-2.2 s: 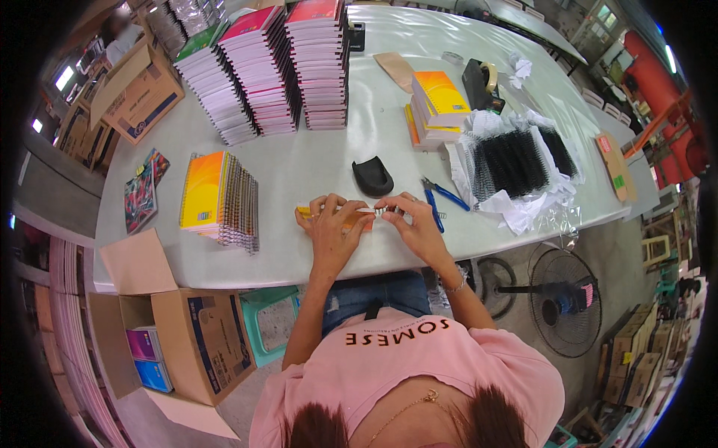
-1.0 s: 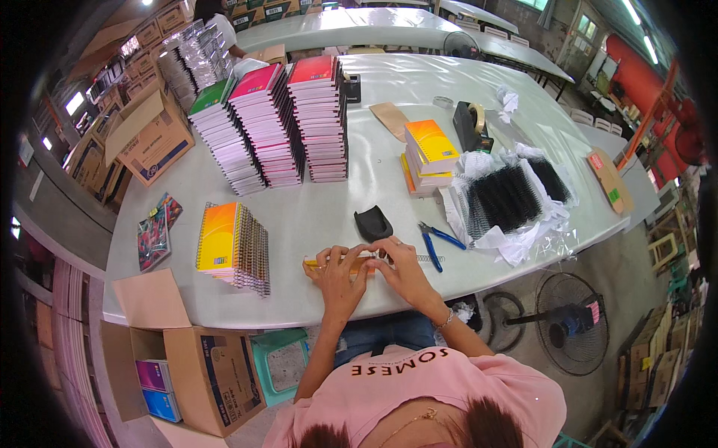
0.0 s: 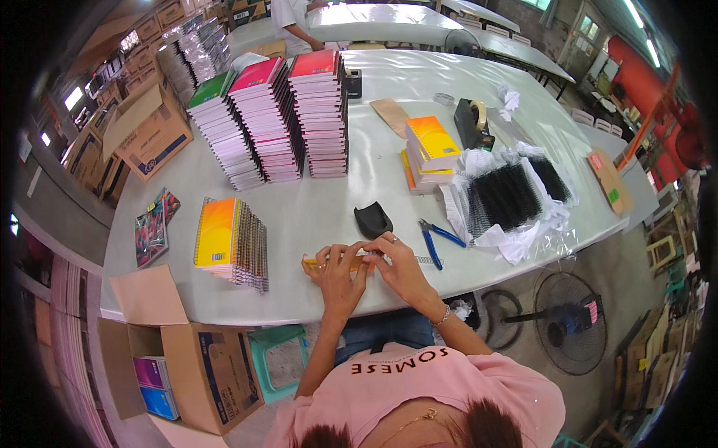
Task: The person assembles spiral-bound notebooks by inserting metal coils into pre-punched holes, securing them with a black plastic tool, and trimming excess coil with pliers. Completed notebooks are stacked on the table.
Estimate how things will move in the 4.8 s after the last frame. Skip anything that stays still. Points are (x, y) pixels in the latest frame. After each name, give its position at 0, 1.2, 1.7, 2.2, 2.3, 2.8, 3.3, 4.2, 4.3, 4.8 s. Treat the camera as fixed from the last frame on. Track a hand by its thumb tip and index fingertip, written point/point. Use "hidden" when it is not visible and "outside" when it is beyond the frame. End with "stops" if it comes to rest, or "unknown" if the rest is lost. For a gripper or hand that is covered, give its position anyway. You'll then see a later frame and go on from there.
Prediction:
metal spiral coil: (418, 260) (419, 260) (402, 262) (408, 269) (408, 272) (400, 280) (400, 279) (383, 275) (390, 282) (390, 282)
black plastic tool: (374, 221) (374, 221) (371, 223) (381, 240) (384, 246) (381, 253) (380, 267) (384, 239) (373, 264) (360, 261)
left hand: (366, 263)/(362, 247) (365, 265)/(349, 240) (358, 265)/(322, 248) (364, 267)/(326, 245) (364, 268)/(326, 248) (367, 269)/(329, 246) (368, 275)/(327, 243) (373, 282)/(333, 240) stops
right hand: (369, 260)/(367, 248) (369, 264)/(366, 254) (380, 246)/(372, 219) (398, 251)/(385, 243) (405, 255)/(391, 250) (395, 268)/(392, 257) (399, 275)/(394, 266) (388, 265)/(391, 256) (388, 266)/(388, 263) (380, 271)/(382, 267)

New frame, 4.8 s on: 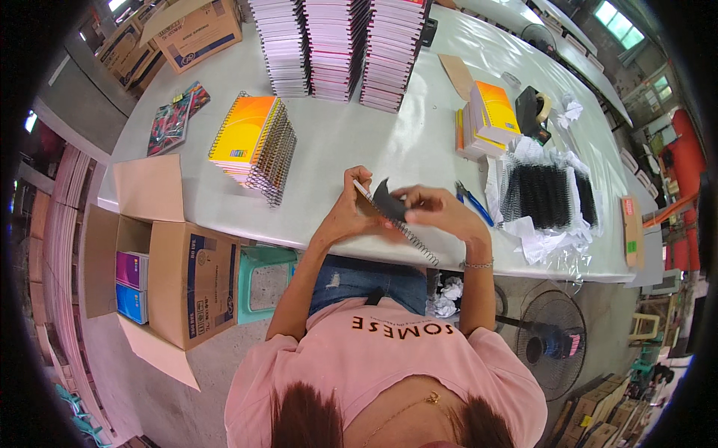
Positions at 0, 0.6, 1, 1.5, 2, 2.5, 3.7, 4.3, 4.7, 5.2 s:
yellow-orange notebook: (368, 203) (374, 204) (391, 203) (393, 203) (393, 202) (390, 199) (244, 137) (248, 148) (244, 127) (244, 127)
metal spiral coil: (408, 234) (395, 216) (401, 195) (403, 191) (397, 191) (391, 187) (266, 134) (267, 146) (266, 140) (264, 131)
black plastic tool: (388, 202) (383, 190) (407, 165) stops
blue-handled pliers: (469, 198) (469, 198) (469, 198) (462, 207) (375, 227) (377, 239) (465, 204) (470, 210) stops
left hand: (392, 229)/(366, 174) (392, 228)/(370, 174) (380, 199)/(364, 176) (374, 199)/(369, 191) (362, 210)/(368, 195) (359, 212)/(366, 197) (274, 91)/(286, 102) (278, 105)/(288, 108) (294, 101)/(303, 89) (409, 177)/(423, 168)
right hand: (405, 219)/(407, 215) (400, 210)/(398, 206) (434, 186)/(447, 168) (447, 225)/(465, 200) (368, 249)/(374, 216) (383, 229)/(369, 225) (463, 210)/(467, 196) (508, 175)/(511, 167) (507, 123)/(507, 128) (511, 122)/(508, 125)

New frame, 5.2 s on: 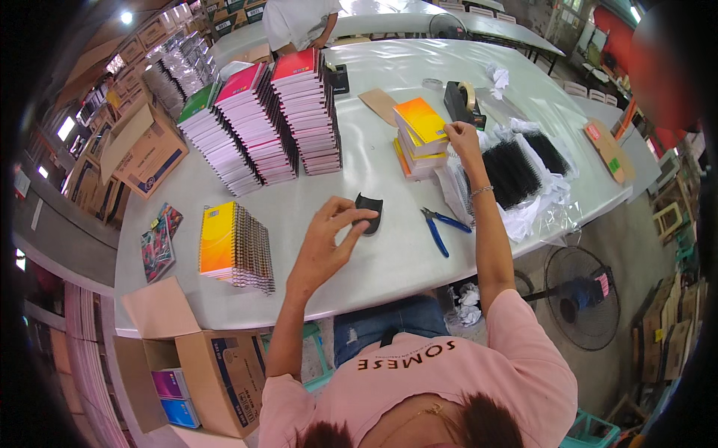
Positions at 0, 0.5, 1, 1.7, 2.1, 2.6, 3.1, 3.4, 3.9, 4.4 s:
yellow-orange notebook: (422, 120) (422, 120) (425, 115) (391, 208) (370, 249) (358, 267) (357, 264) (357, 262) stops
metal spiral coil: hidden hidden hidden hidden hidden hidden hidden hidden (425, 224) (413, 249)
left hand: (365, 227)/(372, 214) (382, 228)/(390, 220) (401, 223)/(411, 216) (359, 223)/(369, 198) (338, 263)/(358, 246) (357, 277)/(352, 266) (383, 268)/(361, 263) (385, 268)/(364, 261) (386, 263)/(366, 257) (388, 263)/(372, 255)
right hand: (444, 125)/(444, 129) (444, 123)/(445, 128) (449, 120)/(451, 120) (475, 165)/(474, 163) (539, 146)/(540, 144) (526, 153)/(531, 152) (535, 154)/(533, 148) (545, 141)/(541, 132) (427, 227)/(419, 218) (404, 258)/(398, 249)

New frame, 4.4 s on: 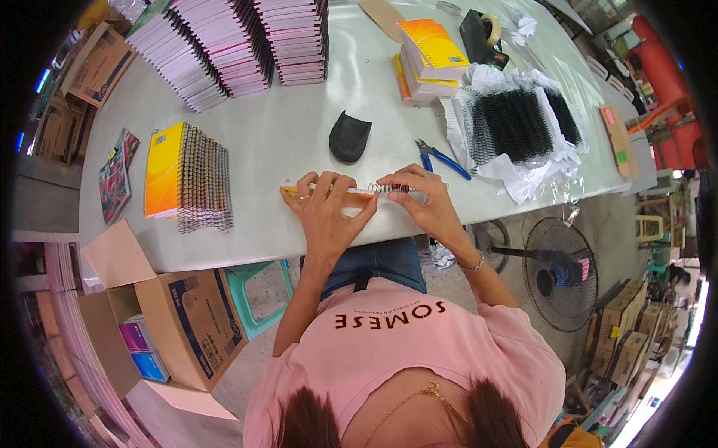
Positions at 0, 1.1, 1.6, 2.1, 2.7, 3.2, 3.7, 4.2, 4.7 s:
yellow-orange notebook: (329, 196) (329, 195) (327, 219) (324, 230) (326, 230) (328, 205) (332, 195) stops
metal spiral coil: (402, 188) (403, 194) (405, 211) (407, 224) (408, 222) (415, 204) (417, 188) (411, 175) hidden
left hand: (370, 199)/(352, 189) (370, 201)/(353, 190) (369, 229)/(353, 224) (358, 244)/(350, 241) (358, 243)/(354, 239) (368, 212)/(353, 202) (365, 196)/(355, 185) (354, 195)/(336, 175) (352, 194)/(317, 176)
right hand: (390, 198)/(383, 185) (387, 205)/(385, 190) (387, 225)/(380, 218) (389, 241)/(376, 237) (389, 242)/(378, 238) (397, 212)/(384, 204) (386, 188)/(383, 183) (380, 186)/(375, 177) (370, 191)/(369, 180)

